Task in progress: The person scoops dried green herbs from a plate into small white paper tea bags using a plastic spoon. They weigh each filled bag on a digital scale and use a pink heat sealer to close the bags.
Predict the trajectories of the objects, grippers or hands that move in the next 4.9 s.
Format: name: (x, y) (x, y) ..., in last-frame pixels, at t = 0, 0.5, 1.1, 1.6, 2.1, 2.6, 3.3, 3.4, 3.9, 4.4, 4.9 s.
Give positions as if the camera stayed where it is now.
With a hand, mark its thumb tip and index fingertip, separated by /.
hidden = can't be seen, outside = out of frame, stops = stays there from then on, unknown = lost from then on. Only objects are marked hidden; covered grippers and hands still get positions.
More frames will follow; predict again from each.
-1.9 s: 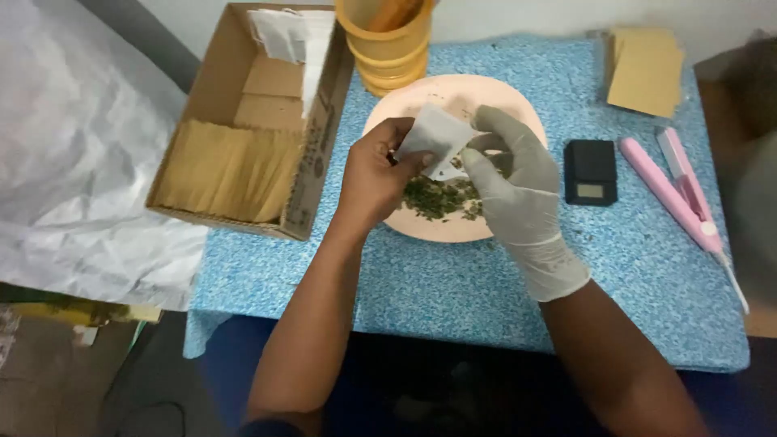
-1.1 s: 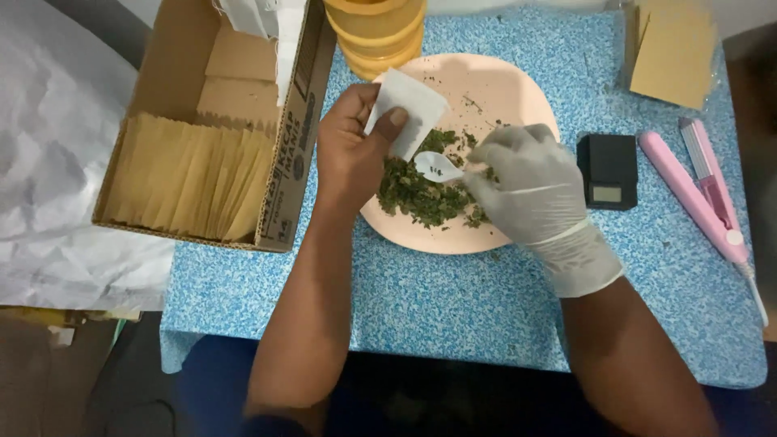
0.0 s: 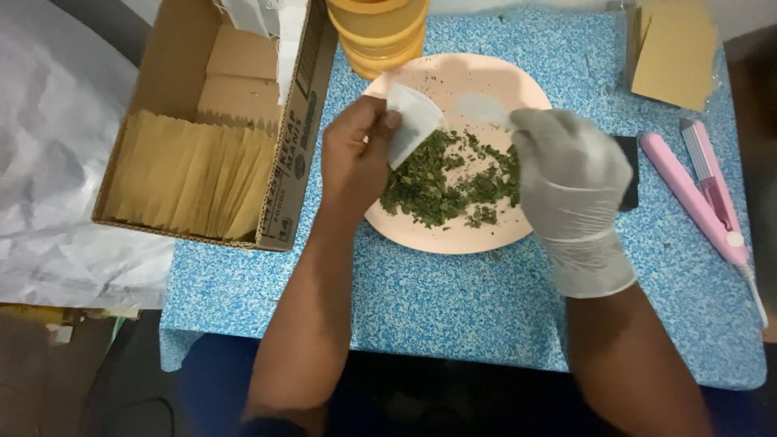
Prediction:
white paper tea bag: (412, 121) (423, 131) (404, 116) (418, 125) (426, 126) (416, 125) (428, 131) (427, 131) (430, 138) (488, 180) (511, 196)
white plastic spoon: (499, 115) (501, 110) (476, 150) (493, 169) (614, 185) stops
left hand: (392, 111)/(378, 141) (411, 128)/(409, 113) (386, 107)/(390, 104) (400, 114)/(397, 105) (417, 118)/(409, 123) (400, 112)/(402, 121) (418, 114)/(418, 123) (414, 116)/(414, 122) (414, 122)/(418, 124) (485, 164)/(485, 152) (503, 176)/(499, 148)
right hand: (519, 114)/(516, 112) (527, 122)/(521, 109) (484, 156)/(485, 151) (501, 152)/(496, 143) (678, 195)/(657, 179) (653, 202)/(631, 192) (674, 197)/(669, 182) (674, 199)/(669, 182) (680, 198)/(677, 181) (598, 214)/(607, 184) (531, 195)/(537, 165)

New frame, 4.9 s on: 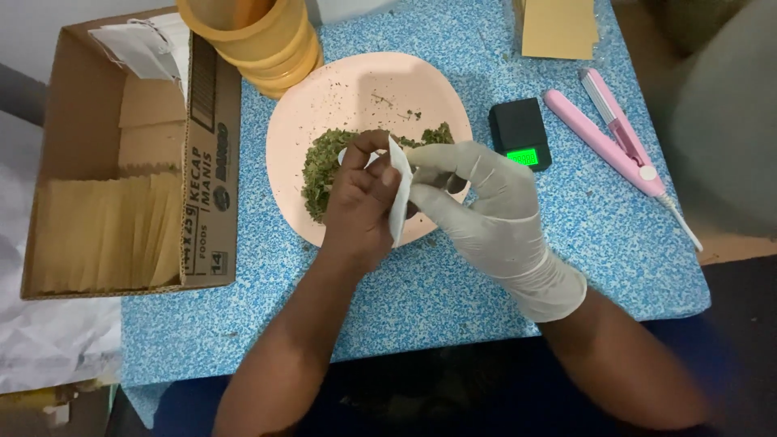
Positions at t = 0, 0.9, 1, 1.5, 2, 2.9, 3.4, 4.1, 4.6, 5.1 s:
white paper tea bag: (399, 189) (419, 186) (413, 182) (406, 166) (523, 89) (527, 112) stops
left hand: (393, 171)/(390, 144) (396, 170)/(402, 171) (387, 164)/(393, 168) (380, 156)/(380, 157) (375, 157)/(366, 134) (372, 158)/(365, 136) (366, 155)/(360, 137) stops
right hand: (414, 185)/(406, 156) (417, 178)/(448, 102) (436, 175)/(454, 109) (431, 193)/(439, 131) (545, 115)/(571, 57) (596, 99)/(592, 73) (602, 84)/(596, 70) (603, 91)/(595, 74) (605, 93)/(598, 74) (582, 93)/(581, 69)

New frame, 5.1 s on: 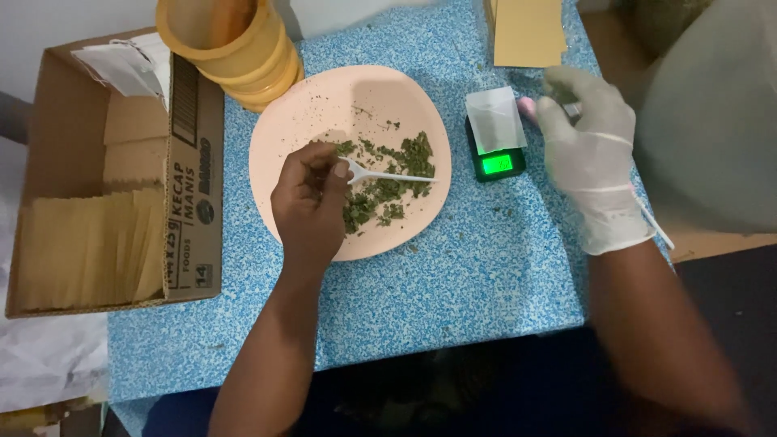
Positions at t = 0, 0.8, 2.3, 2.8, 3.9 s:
white paper tea bag: (495, 119) (496, 120) (260, 148) (263, 150) (300, 164)
white plastic spoon: (376, 175) (376, 175) (354, 174) (363, 135) (319, 116)
left hand: (340, 168)/(333, 147) (335, 166)/(330, 151) (238, 144)/(242, 135) (243, 148)/(246, 141) (277, 158)/(278, 171)
right hand: (545, 100)/(544, 77) (507, 90)/(485, 80) (365, 181)/(373, 165) (387, 140)/(395, 141) (351, 101)/(342, 98)

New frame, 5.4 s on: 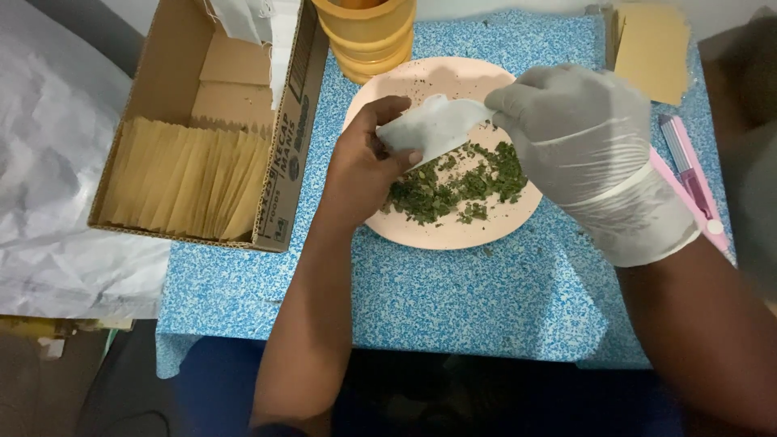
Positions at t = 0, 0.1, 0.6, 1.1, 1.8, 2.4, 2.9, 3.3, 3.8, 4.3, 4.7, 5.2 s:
white paper tea bag: (421, 131) (423, 129) (436, 135) (431, 138) (429, 135) (424, 135) (425, 133) (421, 132) (405, 118) (393, 90) (419, 97) (435, 127)
white plastic spoon: (475, 113) (478, 112) (478, 125) hidden hidden (462, 134) (464, 134) (467, 130) (497, 117) (464, 163) (465, 170) (465, 170)
left hand: (416, 152)/(407, 108) (418, 152)/(403, 113) (424, 156)/(417, 124) (401, 132)/(413, 119) (396, 119)/(409, 114) (388, 118)/(402, 113) (390, 117)/(403, 114) (380, 117)/(398, 111) (360, 110)/(377, 101) (373, 114)/(354, 78) (397, 125)/(383, 90) (438, 141)/(425, 161)
right hand: (500, 107)/(494, 99) (501, 104)/(506, 105) (486, 116)/(483, 113) (476, 129)/(471, 131) (470, 130)/(463, 132) (479, 131)/(468, 129) (482, 130)/(474, 129) (494, 127)/(482, 126) (524, 112)/(516, 112) (476, 157)/(480, 157) (448, 117)/(448, 100) (460, 111)/(462, 112)

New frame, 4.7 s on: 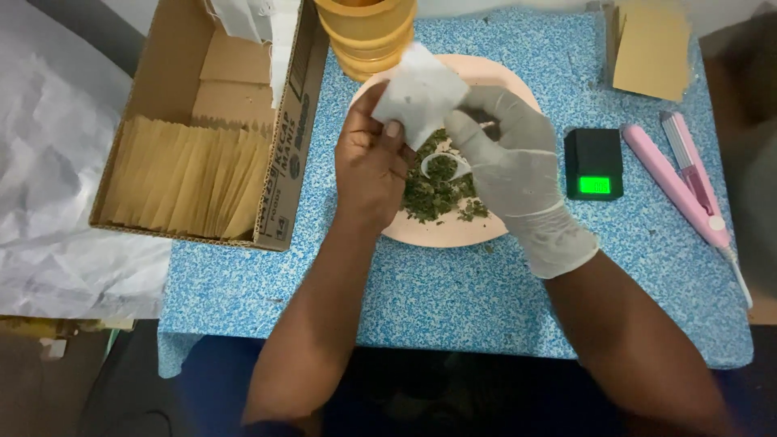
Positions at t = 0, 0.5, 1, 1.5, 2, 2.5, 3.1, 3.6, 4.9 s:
white paper tea bag: (420, 95) (436, 124) (447, 127) (455, 132) (633, 105) (636, 123) (502, 146) (493, 136) (491, 138)
left hand: (398, 123)/(384, 88) (440, 138)/(427, 159) (454, 147)/(449, 119) (460, 154)/(453, 125) (448, 146)/(443, 115) (462, 155)/(458, 129) (498, 185)/(478, 134) (482, 174)/(465, 122) (478, 178)/(458, 126)
right hand: (449, 114)/(449, 97) (462, 108)/(464, 109) (480, 120)/(479, 107) (476, 141)/(490, 109) (645, 124)/(671, 75) (643, 141)/(678, 94) (609, 156)/(608, 118) (654, 175)/(641, 144) (648, 167)/(624, 135)

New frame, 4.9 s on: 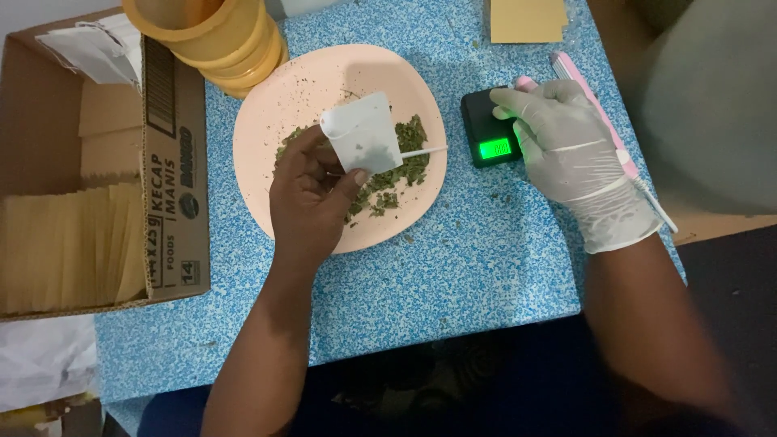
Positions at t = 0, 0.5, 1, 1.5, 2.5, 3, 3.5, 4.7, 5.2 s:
white paper tea bag: (362, 134) (363, 134) (363, 133) (367, 136) (369, 138) (409, 154) (510, 79) (494, 106) (494, 106)
left hand: (362, 176)/(324, 129) (362, 176)/(328, 128) (362, 175)/(327, 127) (365, 177)/(333, 130) (368, 178)/(333, 132) (403, 194)/(378, 144) (364, 172)/(338, 134) stops
right hand: (529, 122)/(499, 96) (532, 123)/(498, 92) (533, 120)/(499, 93) (576, 76)/(583, 37) (539, 108)/(520, 84) (444, 173)/(440, 111) (521, 101)/(543, 29) (560, 78)/(555, 55) (565, 73)/(566, 48)

